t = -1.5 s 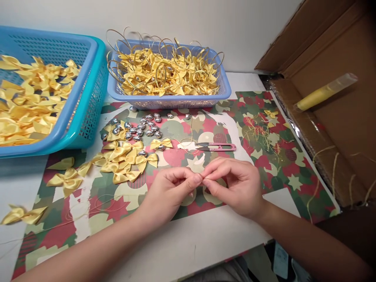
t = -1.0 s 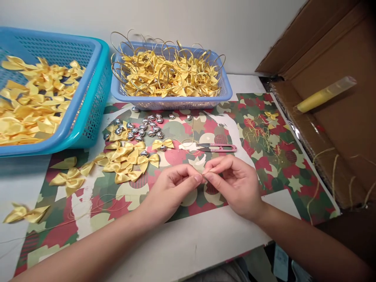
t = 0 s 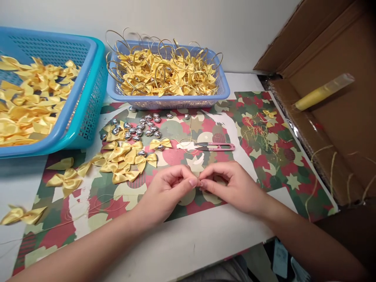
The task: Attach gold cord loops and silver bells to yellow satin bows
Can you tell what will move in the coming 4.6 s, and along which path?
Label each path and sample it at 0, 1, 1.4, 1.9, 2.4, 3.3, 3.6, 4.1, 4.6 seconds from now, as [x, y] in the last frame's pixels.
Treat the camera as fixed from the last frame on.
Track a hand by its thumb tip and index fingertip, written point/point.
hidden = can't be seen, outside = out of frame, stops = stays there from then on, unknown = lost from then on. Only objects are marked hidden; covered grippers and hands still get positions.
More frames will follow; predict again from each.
left hand: [200, 177]/[191, 191] [200, 180]/[186, 196] [199, 180]/[186, 195] [194, 180]/[185, 197] [194, 178]/[186, 196] stops
right hand: [199, 183]/[198, 187] [202, 185]/[207, 193] [200, 188]/[206, 196] [197, 185]/[204, 194] stops

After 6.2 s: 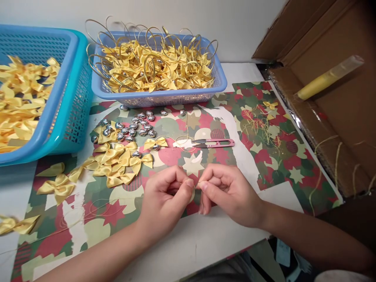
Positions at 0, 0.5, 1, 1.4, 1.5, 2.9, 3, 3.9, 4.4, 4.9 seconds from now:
thin gold thread: [196, 185] [197, 185] [199, 186] [199, 186] [198, 186] [198, 183] [198, 182] [198, 172] stops
left hand: [190, 178]/[186, 197] [191, 179]/[188, 197] [193, 179]/[190, 197] [192, 178]/[186, 196] [193, 177]/[186, 196] [195, 177]/[185, 195] [194, 175]/[186, 194] [194, 170]/[194, 185] [192, 169]/[191, 185] [191, 168]/[189, 185]
right hand: [197, 185]/[204, 194] [199, 186]/[205, 193] [201, 187]/[210, 194] [203, 186]/[208, 192] [202, 185]/[208, 192] [201, 186]/[208, 192] [201, 184]/[208, 191] [198, 168]/[206, 180] stops

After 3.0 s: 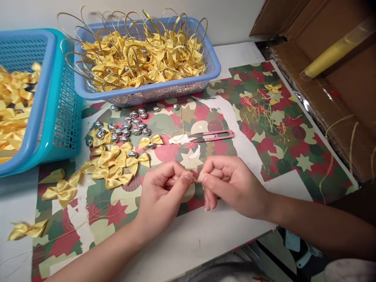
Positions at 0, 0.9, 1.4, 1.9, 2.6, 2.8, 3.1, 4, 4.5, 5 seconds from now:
thin gold thread: [196, 179] [194, 168] [194, 167] [193, 168] [193, 167] [193, 167] [193, 166] [193, 167] [197, 172] [183, 164]
left hand: [191, 172]/[184, 191] [190, 167]/[191, 182] [189, 166]/[189, 182] [188, 165]/[187, 182] [189, 164]/[186, 182] [189, 165]/[186, 183] [189, 166]/[185, 184] [190, 165]/[186, 182] [194, 172]/[188, 190] unknown
right hand: [199, 181]/[206, 188] [194, 164]/[204, 176] [194, 165]/[201, 176] [194, 165]/[201, 177] [194, 166]/[202, 177] [194, 166]/[202, 177] [194, 165]/[203, 177] [195, 166]/[203, 177] [199, 163]/[204, 173] [208, 163]/[214, 174]

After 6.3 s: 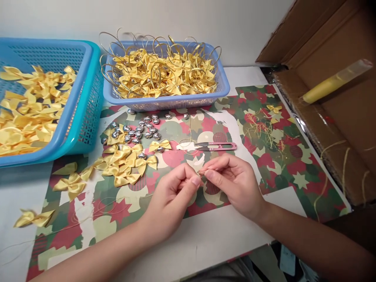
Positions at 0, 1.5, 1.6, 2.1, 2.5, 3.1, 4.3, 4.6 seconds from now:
left hand: [198, 175]/[191, 193] [195, 174]/[189, 195] [195, 174]/[189, 195] [194, 175]/[190, 196] [194, 175]/[190, 195] [194, 175]/[189, 195] [194, 177]/[198, 190] [196, 177]/[195, 194]
right hand: [205, 173]/[210, 175] [203, 180]/[210, 181] [203, 181]/[209, 182] [203, 181]/[208, 185] [204, 183]/[207, 189] [204, 182]/[206, 189] [208, 181]/[209, 190] [207, 182]/[209, 190]

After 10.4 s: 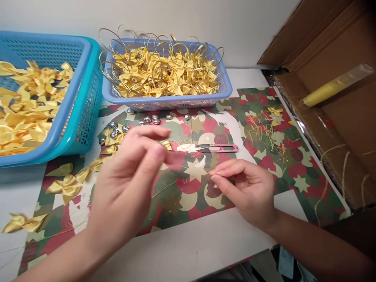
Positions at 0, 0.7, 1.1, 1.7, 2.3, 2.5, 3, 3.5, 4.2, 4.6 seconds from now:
thin gold thread: [188, 164] [204, 176] [203, 178] [204, 178] [204, 180] [203, 180] [203, 182] stops
left hand: [175, 153]/[184, 177] [201, 172]/[200, 196] [194, 172]/[188, 196] [197, 176]/[200, 197] [197, 181]/[197, 204] [198, 181]/[196, 205] [198, 185]/[193, 208] [198, 185]/[190, 206] stops
right hand: [213, 177]/[218, 182] [211, 180]/[215, 183] [210, 183]/[214, 186] [211, 182]/[214, 184] [210, 184]/[214, 187] [209, 183]/[213, 186] [209, 184]/[213, 189] [208, 185]/[210, 190] stops

